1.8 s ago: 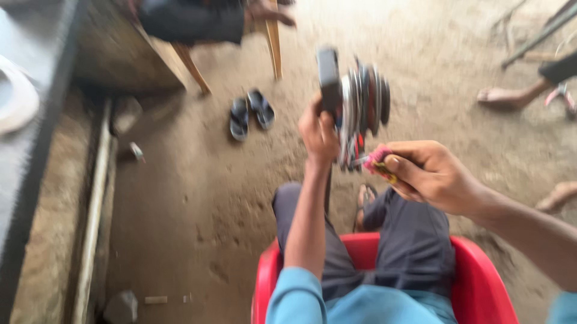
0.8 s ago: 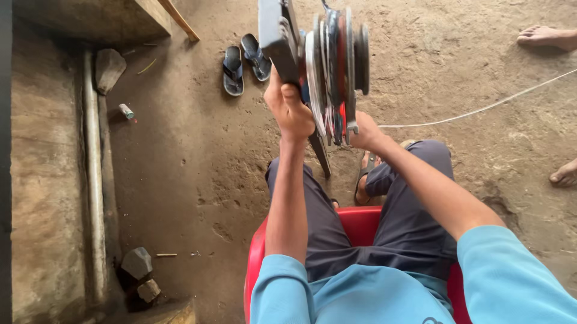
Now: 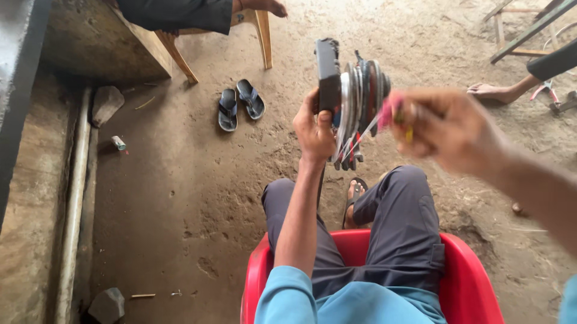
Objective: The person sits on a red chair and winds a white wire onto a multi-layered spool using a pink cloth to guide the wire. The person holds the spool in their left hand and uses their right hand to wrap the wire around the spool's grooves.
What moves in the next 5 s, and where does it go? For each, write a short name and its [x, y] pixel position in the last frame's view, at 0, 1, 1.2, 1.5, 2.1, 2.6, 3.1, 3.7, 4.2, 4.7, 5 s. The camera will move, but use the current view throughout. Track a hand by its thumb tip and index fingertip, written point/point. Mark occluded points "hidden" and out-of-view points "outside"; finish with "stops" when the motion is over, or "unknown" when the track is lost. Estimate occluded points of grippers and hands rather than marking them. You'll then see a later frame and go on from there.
multi-grooved spool on metal frame: [353, 103] [327, 101] [339, 97] [358, 97] [367, 119] [333, 102] [336, 86] [362, 114] [334, 117] [326, 98] [354, 108]
pink cloth: [391, 113] [336, 166] [331, 171] [352, 177] [392, 49] [354, 135] [329, 190] [393, 85] [349, 151] [326, 185] [354, 192]
white wire: [362, 138] [453, 150] [464, 154] [489, 163] [382, 88] [444, 141] [456, 177] [373, 119] [449, 158] [457, 150] [490, 189]
left hand: [324, 115]/[328, 90] [295, 111]/[305, 89] [303, 105]/[313, 82] [326, 106]/[329, 82] [332, 136]/[334, 105] [297, 114]/[310, 100] [302, 99]/[312, 79] [329, 130]/[331, 100] [299, 129]/[313, 126] [294, 116]/[306, 98] [320, 122]/[328, 96]
right hand: [406, 116]/[387, 129] [341, 162]/[334, 156] [336, 171]/[330, 172] [354, 180]/[346, 184] [407, 57]/[397, 59] [338, 143]/[335, 127] [335, 192]/[328, 192] [400, 87]/[392, 95] [343, 134]/[343, 130] [332, 187]/[328, 187] [360, 191]/[351, 196]

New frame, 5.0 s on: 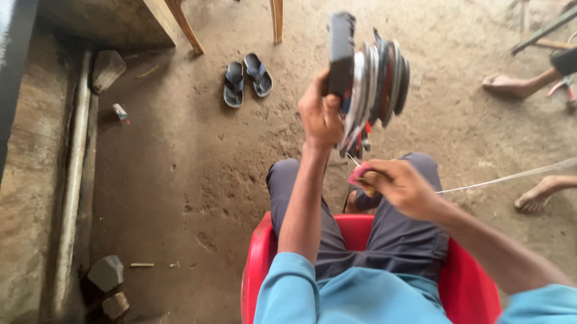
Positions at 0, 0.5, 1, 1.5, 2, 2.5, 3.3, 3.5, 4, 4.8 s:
multi-grooved spool on metal frame: [368, 86] [390, 108] [354, 107] [357, 80] [389, 106] [380, 94] [372, 81] [380, 93] [370, 102] [358, 74]
pink cloth: [360, 176] [417, 48] [376, 138] [350, 197] [445, 41] [419, 102] [388, 173] [445, 99] [354, 79] [370, 161]
white wire: [505, 179] [396, 87] [479, 141] [433, 198] [410, 88] [388, 110] [370, 157] [396, 123] [372, 113] [513, 189]
left hand: [331, 99]/[340, 71] [349, 127]/[350, 93] [318, 121]/[329, 123] [321, 93]/[326, 67] [354, 119]/[352, 87] [337, 116]/[338, 82] [340, 87]/[342, 60] [348, 104]/[347, 75] [331, 121]/[333, 91] [321, 84]/[331, 64]
right hand: [366, 175]/[356, 179] [422, 48]/[417, 50] [345, 139]/[345, 138] [358, 197]/[350, 201] [452, 38]/[430, 59] [356, 122]/[355, 119] [394, 173]/[382, 180] [457, 93]/[438, 111] [375, 82]/[369, 82] [378, 162]/[368, 165]

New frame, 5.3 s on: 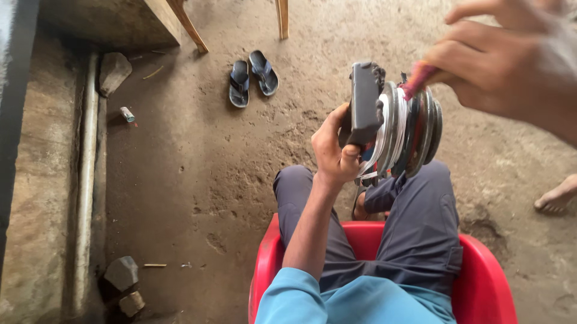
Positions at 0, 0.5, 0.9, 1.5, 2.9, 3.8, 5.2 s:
multi-grooved spool on metal frame: [397, 126] [372, 100] [346, 82] [391, 117] [391, 115] [362, 104] [380, 136]
pink cloth: [418, 80] [364, 154] [340, 185] [433, 94] [440, 178] hidden [387, 73]
white wire: [402, 121] [502, 183] [502, 152] [406, 127] [403, 181] [407, 129] [388, 93]
left hand: [353, 147]/[352, 104] [332, 119]/[340, 98] [311, 97]/[326, 82] [353, 133]/[355, 94] [350, 130]/[361, 100] [325, 124]/[335, 115] [336, 151]/[343, 112]
right hand: [441, 70]/[430, 62] [352, 129]/[349, 127] [343, 188]/[340, 187] [445, 107]/[425, 101] [447, 181]/[428, 191] [352, 150]/[351, 130] [402, 70]/[406, 70]

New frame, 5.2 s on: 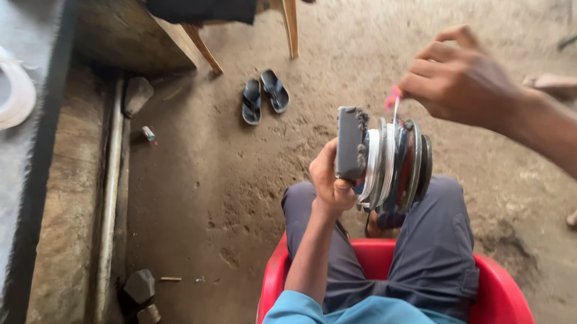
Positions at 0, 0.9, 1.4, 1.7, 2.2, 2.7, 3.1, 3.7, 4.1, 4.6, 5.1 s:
multi-grooved spool on metal frame: [386, 164] [365, 110] [399, 164] [369, 134] [360, 113] [377, 145] [371, 129] [374, 129] [374, 144] [342, 132] [337, 118]
pink cloth: [394, 96] [364, 212] [413, 109] [388, 157] [359, 214] [392, 84] [393, 131] [396, 211] [377, 89] [361, 151] [353, 184]
white wire: [396, 115] [368, 193] [406, 156] [452, 123] [538, 207] [385, 129] [484, 129] [571, 215] [380, 121] [518, 216] [515, 182]
left hand: [342, 182]/[351, 138] [331, 132]/[343, 108] [362, 188]/[363, 146] [331, 163]/[340, 150] [326, 131]/[334, 98] [337, 169]/[345, 131] [334, 152]/[343, 124] [336, 148]/[347, 122] [338, 171]/[345, 136] [312, 156]/[327, 146] [302, 138]/[316, 129]
right hand: [409, 93]/[413, 93] [369, 219]/[361, 214] [432, 116]/[426, 104] [370, 120]/[372, 99] [366, 221]/[358, 218] [399, 78]/[401, 77] [368, 152]/[363, 142] [404, 222]/[384, 223] [396, 82]/[399, 81] [356, 173]/[348, 172] [357, 184]/[350, 184]

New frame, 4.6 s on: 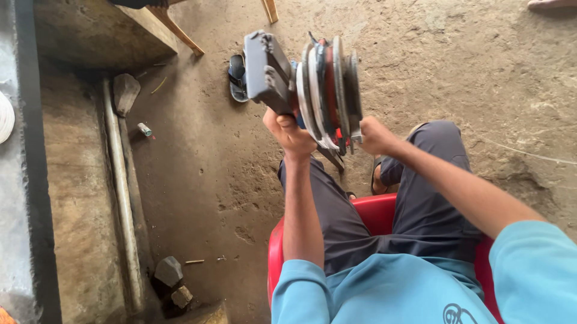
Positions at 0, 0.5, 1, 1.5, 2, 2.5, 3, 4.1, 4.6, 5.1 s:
multi-grooved spool on metal frame: [311, 90] [304, 76] [304, 76] [305, 73] [315, 69] [351, 83] [343, 87] [327, 74] [348, 79] [337, 85]
pink cloth: [345, 110] [346, 147] [346, 155] [343, 159] [343, 160] [382, 148] [348, 34] hidden [387, 156] hidden
white wire: [523, 153] [516, 117] [516, 131] [514, 133] [523, 140] [358, 149] [349, 83] [518, 87] [351, 150] hidden
left hand: [280, 121]/[302, 109] [267, 103]/[288, 92] [267, 108]/[286, 100] [270, 104]/[292, 92] [279, 97]/[295, 77] [312, 106]/[325, 80] [308, 127]/[318, 103] [289, 94]/[302, 65] [306, 108]/[316, 74] [299, 122]/[311, 101]
right hand: [348, 135]/[341, 135] [351, 146]/[344, 148] [355, 147]/[344, 151] [350, 155]/[340, 158] [352, 160]/[341, 162] [404, 143]/[382, 157] [359, 29]/[361, 22] [355, 134]/[351, 136] [400, 143]/[376, 167] unknown

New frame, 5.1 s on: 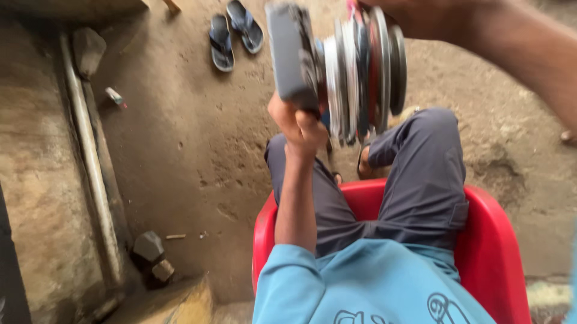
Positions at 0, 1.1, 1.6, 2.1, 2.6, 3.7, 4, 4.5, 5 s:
multi-grooved spool on metal frame: [347, 72] [357, 58] [356, 87] [326, 66] [350, 66] [330, 62] [346, 56] [357, 94] [336, 64]
pink cloth: hidden [399, 169] [373, 17] [369, 97] [365, 186] [348, 174] [345, 172] [390, 1] hidden
white wire: hidden [539, 103] [555, 141] [495, 87] [354, 165] [511, 128] [344, 150] [373, 54] [517, 149]
left hand: [304, 111]/[315, 87] [309, 85]/[327, 53] [306, 123]/[323, 83] [282, 91]/[304, 77] [308, 87]/[328, 58] [285, 79]/[311, 58] [298, 75]/[318, 37] [309, 121]/[325, 82] [298, 97]/[315, 85]

